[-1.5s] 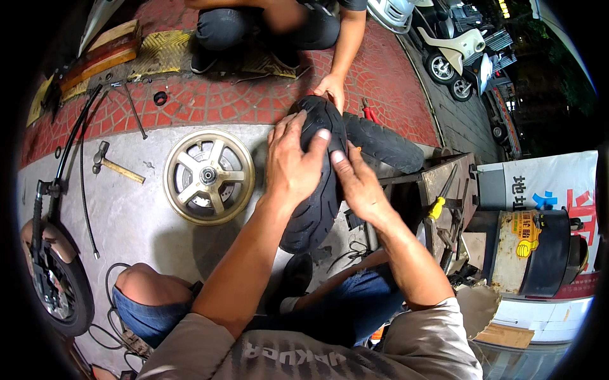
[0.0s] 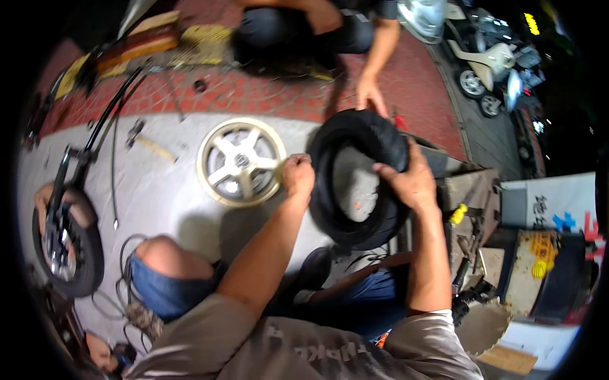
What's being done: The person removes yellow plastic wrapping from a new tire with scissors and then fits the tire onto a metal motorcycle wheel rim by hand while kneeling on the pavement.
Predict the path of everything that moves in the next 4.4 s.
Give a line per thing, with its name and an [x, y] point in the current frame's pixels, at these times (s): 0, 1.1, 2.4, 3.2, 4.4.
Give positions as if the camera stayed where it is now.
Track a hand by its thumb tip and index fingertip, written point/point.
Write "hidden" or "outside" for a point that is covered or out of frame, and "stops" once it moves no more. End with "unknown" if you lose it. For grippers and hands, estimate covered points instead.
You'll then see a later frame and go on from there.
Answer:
new black tire with yellow label: [359, 179] [287, 192] [248, 162] [242, 164] [233, 173]
left hand: [309, 160]/[312, 158] [278, 169]/[257, 142] [195, 126]/[201, 134] [175, 143]/[185, 147] [189, 133]/[170, 155]
right hand: [378, 168]/[412, 140] [346, 135]/[347, 146] [311, 125]/[289, 137] [303, 133]/[282, 144] [298, 158]/[293, 173]

